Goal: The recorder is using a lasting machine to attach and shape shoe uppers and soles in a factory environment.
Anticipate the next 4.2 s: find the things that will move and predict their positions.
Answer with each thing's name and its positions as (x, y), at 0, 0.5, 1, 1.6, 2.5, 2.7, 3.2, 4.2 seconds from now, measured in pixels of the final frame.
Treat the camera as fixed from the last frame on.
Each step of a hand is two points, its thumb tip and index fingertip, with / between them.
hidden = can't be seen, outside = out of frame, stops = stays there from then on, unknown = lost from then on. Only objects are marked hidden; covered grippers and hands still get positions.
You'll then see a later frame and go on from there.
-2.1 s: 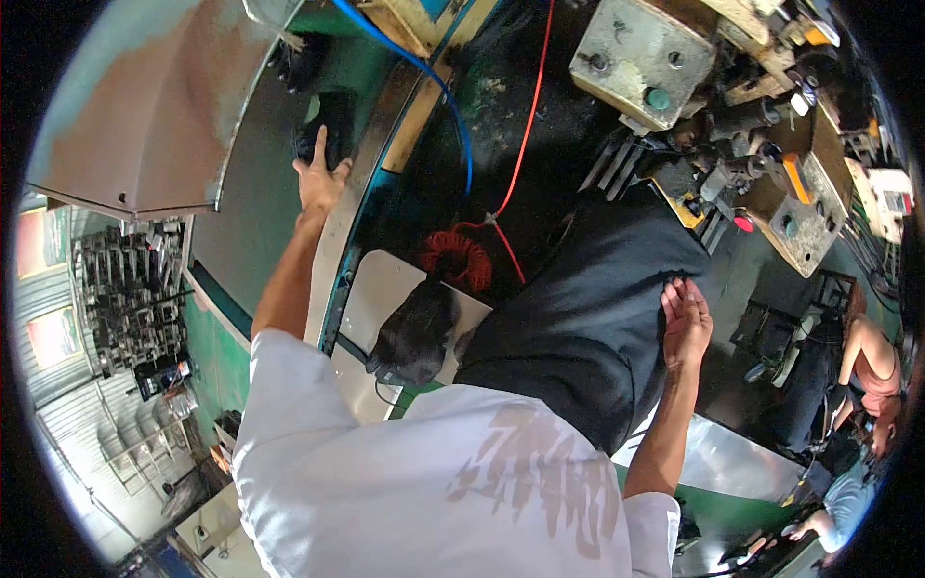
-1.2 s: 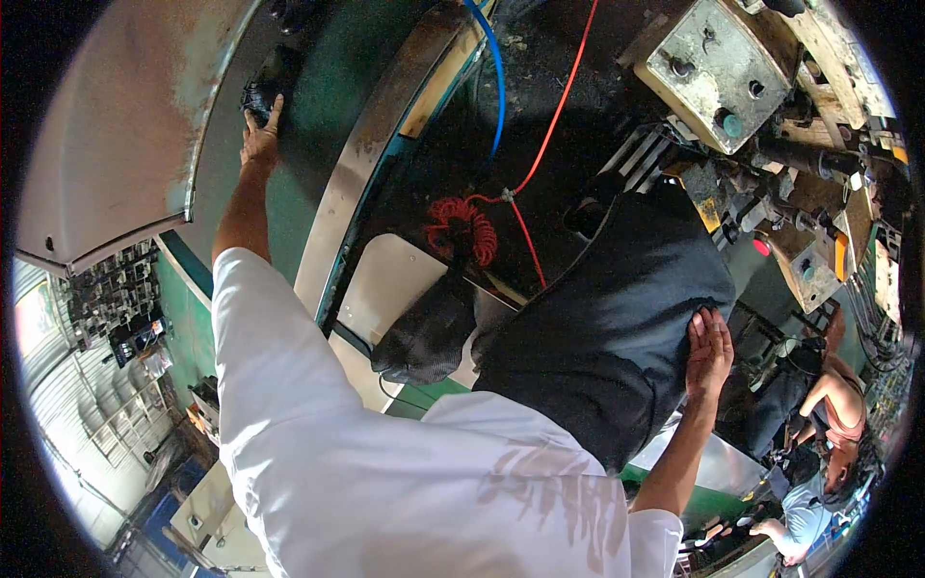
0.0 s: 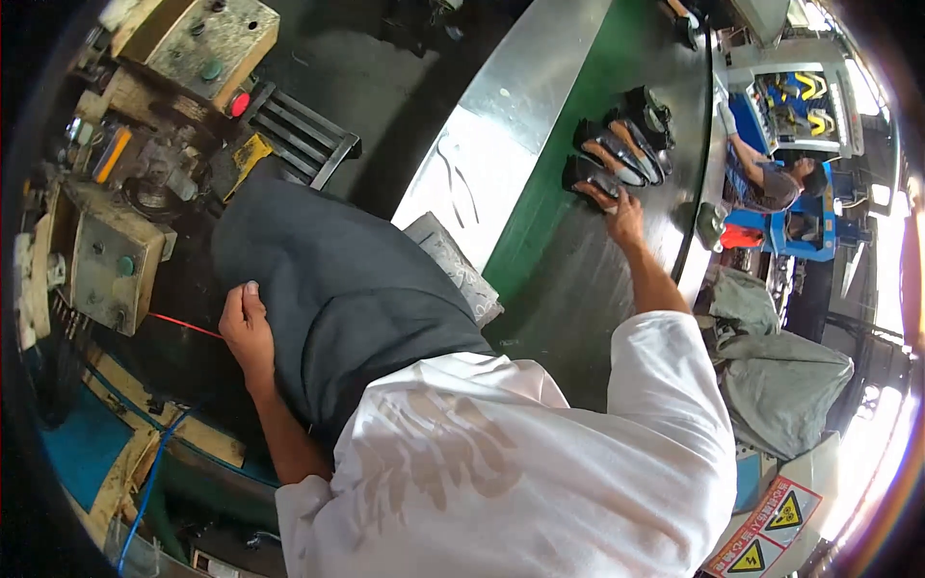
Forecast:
black leather shoe on a last: (594, 185) (591, 211) (521, 180) (256, 238) (254, 256) (231, 277) (231, 285) (71, 116)
left hand: (251, 286)/(254, 292) (302, 219)/(308, 219) (398, 140)/(403, 106) (227, 262)/(194, 241) (273, 298)/(189, 239) (177, 266)/(185, 261) (184, 288)/(184, 283) (225, 238)/(213, 231)
right hand: (611, 213)/(621, 186) (583, 219)/(612, 201) (510, 193)/(540, 170) (317, 285)/(287, 185) (317, 289)/(277, 200) (287, 311)/(227, 267) (284, 300)/(239, 312) (97, 148)/(74, 129)

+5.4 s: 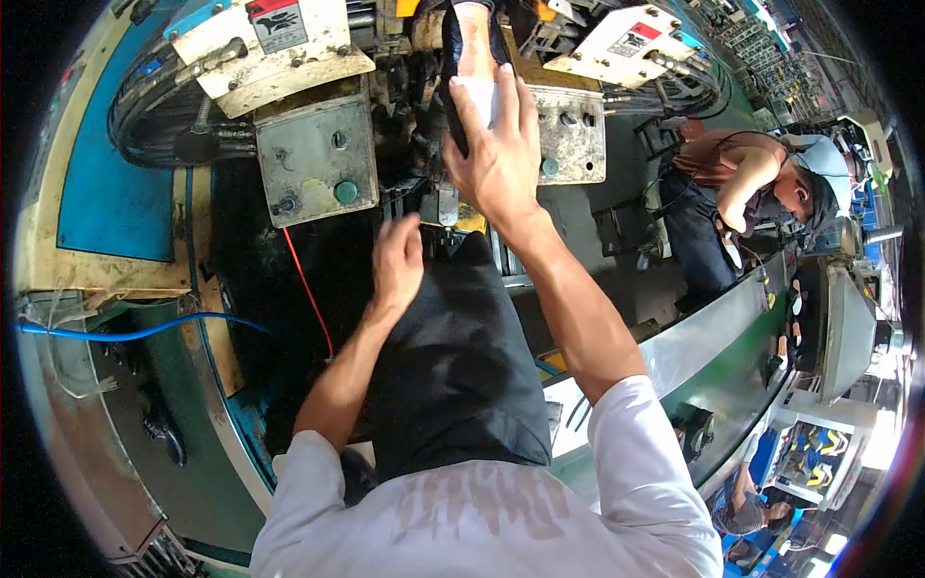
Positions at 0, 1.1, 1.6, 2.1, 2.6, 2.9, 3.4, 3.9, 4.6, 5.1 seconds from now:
black leather shoe on a last: (474, 69) (465, 67) (477, 67) (461, 20) outside outside outside stops
black leather shoe on a last: (657, 445) (657, 445) (657, 445) (657, 445) (657, 445) (657, 445) (657, 445) (657, 445) (645, 447) (574, 410)
left hand: (414, 234)/(415, 221) (454, 2)/outside (426, 273)/(420, 256) (422, 273)/(419, 261) (423, 273)/(423, 261) (423, 268)/(422, 258) (420, 267)/(420, 256) (415, 244)/(412, 235) (512, 285)/(521, 270) (543, 333)/(552, 319)
right hand: (453, 135)/(455, 81) (444, 138)/(447, 87) (451, 137)/(455, 85) (442, 47)/(450, 5) (431, 21)/outside (440, 9)/outside (532, 333)/(533, 309) (588, 507)/(615, 505) (620, 441)/(613, 443) (527, 404)/(551, 357)

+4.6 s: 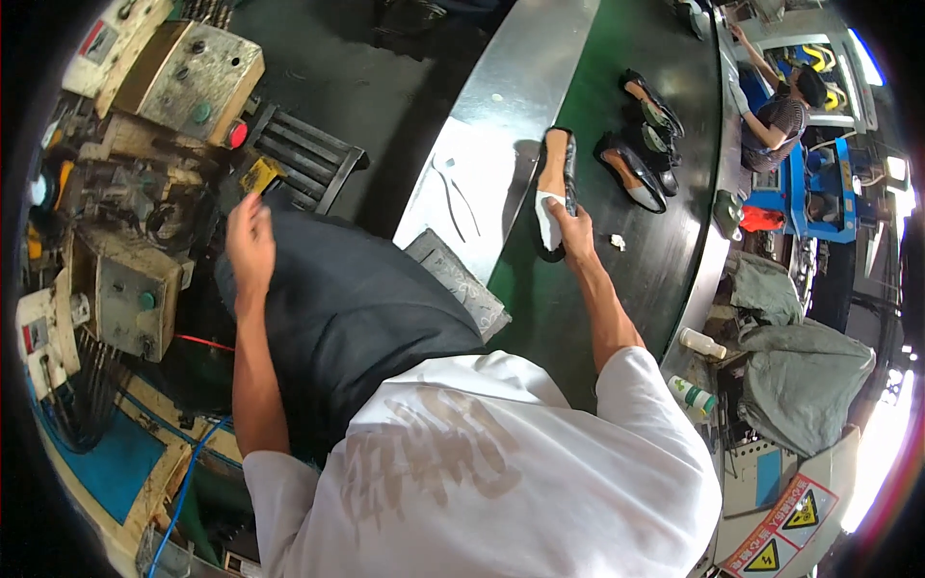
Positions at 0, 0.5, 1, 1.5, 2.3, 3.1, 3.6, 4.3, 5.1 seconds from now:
black leather shoe on a last: hidden hidden hidden hidden hidden hidden (85, 196) (180, 359) (231, 334)
black leather shoe on a last: (554, 192) (258, 300) (225, 301) (238, 315) (262, 289) (249, 274) (129, 190) (60, 217) hidden
left hand: (262, 212)/(257, 193) (250, 241)/(245, 224) (241, 342)/(204, 318) (287, 325)/(216, 291) (219, 254)/(228, 251) (226, 244)/(228, 239) (72, 185)/(93, 168) (179, 369)/(199, 326) (229, 336)/(238, 329)
right hand: (550, 202)/(556, 205) (347, 285)/(347, 217) (305, 288)/(276, 207) (307, 292)/(267, 232) (329, 318)/(268, 305) (334, 291)/(289, 285) (228, 213)/(183, 186) (121, 232)/(84, 225) (73, 203)/(56, 197)

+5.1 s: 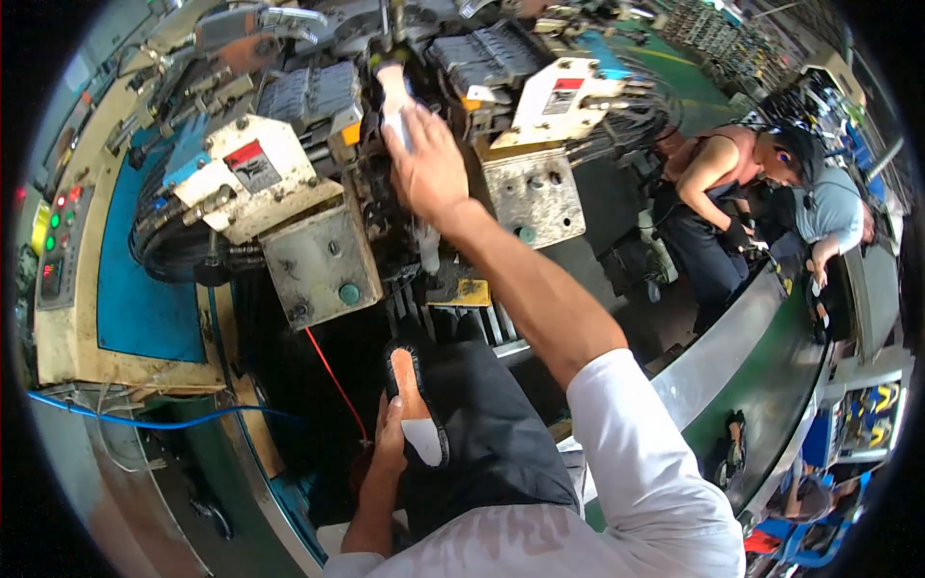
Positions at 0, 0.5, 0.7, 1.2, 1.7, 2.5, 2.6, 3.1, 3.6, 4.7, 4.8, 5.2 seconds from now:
black leather shoe on a last: (415, 407) (416, 405) (404, 394) (391, 435) (312, 448) (363, 455) (366, 458) (247, 467) (213, 488) hidden hidden hidden
black leather shoe on a last: (396, 108) (377, 92) (387, 111) (412, 161) (439, 212) stops
left hand: (396, 398)/(389, 390) (403, 400)/(398, 391) (384, 392)/(417, 393) (386, 421)/(389, 390) (355, 473)/(317, 446) (385, 478)/(329, 443) (389, 479)/(335, 446) (281, 491)/(239, 476) (243, 524)/(222, 497) (267, 466)/(264, 459) (300, 432)/(303, 424) (498, 410)/(511, 403)
right hand: (399, 157)/(388, 124) (378, 131)/(367, 92) (374, 140)/(373, 109) (387, 361)/(387, 336) (439, 387)/(433, 371) (464, 396)/(456, 388) (464, 397)/(456, 389) (475, 391)/(466, 384) (477, 389)/(472, 380) (593, 398)/(591, 388) (630, 418)/(633, 409) (654, 535)/(681, 525)

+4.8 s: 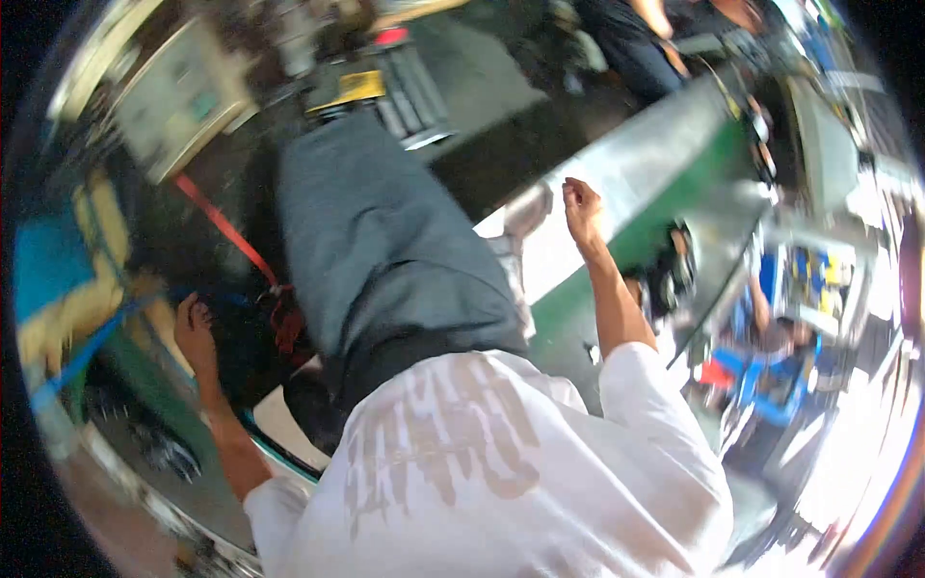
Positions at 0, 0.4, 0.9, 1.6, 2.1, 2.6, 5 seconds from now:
black leather shoe on a last: outside outside outside outside outside outside (290, 190)
black leather shoe on a last: hidden (628, 306) (620, 302) (416, 203) (364, 201) (400, 204) outside
left hand: (205, 301)/(206, 290) (397, 176)/(414, 166) (462, 188)/(476, 181) (392, 115)/(403, 100) (341, 126)/(344, 119) (356, 135)/(352, 137) (266, 189)/(263, 181)
right hand: (573, 197)/(575, 187) (619, 348)/(645, 338) (606, 299)/(630, 299) (451, 236)/(458, 176) (423, 274)/(399, 248) (440, 277)/(413, 251) (300, 36)/(305, 25)

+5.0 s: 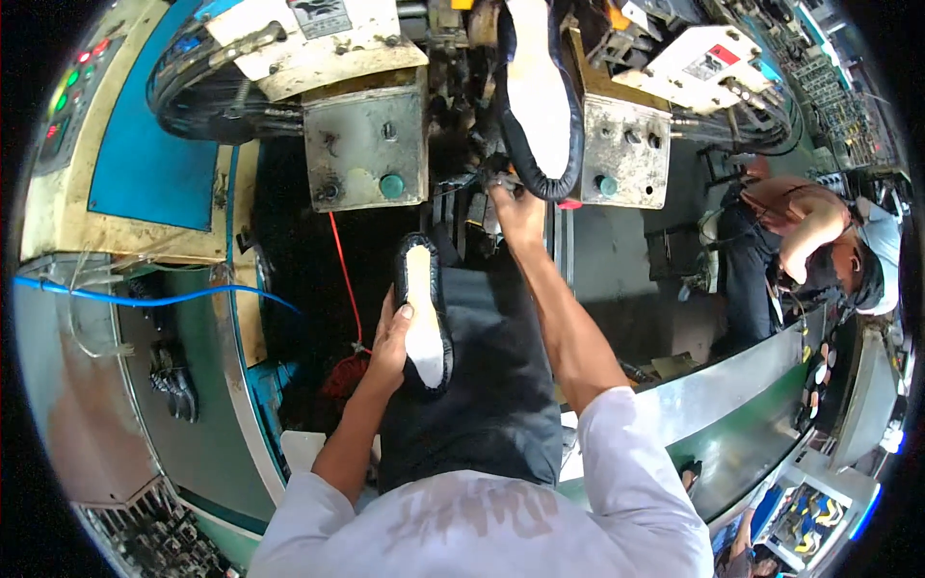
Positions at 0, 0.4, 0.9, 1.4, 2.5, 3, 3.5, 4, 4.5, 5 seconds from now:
black leather shoe on a last: (422, 314) (442, 306) (445, 303) (416, 317) (421, 338) (404, 400) (316, 408) (187, 372) (173, 378) hidden
black leather shoe on a last: (536, 90) (529, 66) (537, 51) (522, 38) (520, 9) (520, 9) hidden hidden hidden hidden
left hand: (405, 306)/(400, 285) (427, 298)/(415, 278) (438, 285)/(416, 259) (400, 309)/(392, 284) (395, 333)/(402, 308) (379, 400)/(387, 365) (305, 421)/(293, 392) (210, 406)/(195, 376) (198, 405)/(184, 376) (243, 392)/(245, 388)
right hand: (493, 185)/(500, 171) (512, 157)/(507, 100) (513, 108)/(516, 65) (504, 107)/(506, 51) (484, 89)/(486, 41) (399, 309)/(389, 299) (351, 340)/(353, 322) (459, 311)/(458, 304) (494, 296)/(491, 289) (541, 347)/(536, 335)

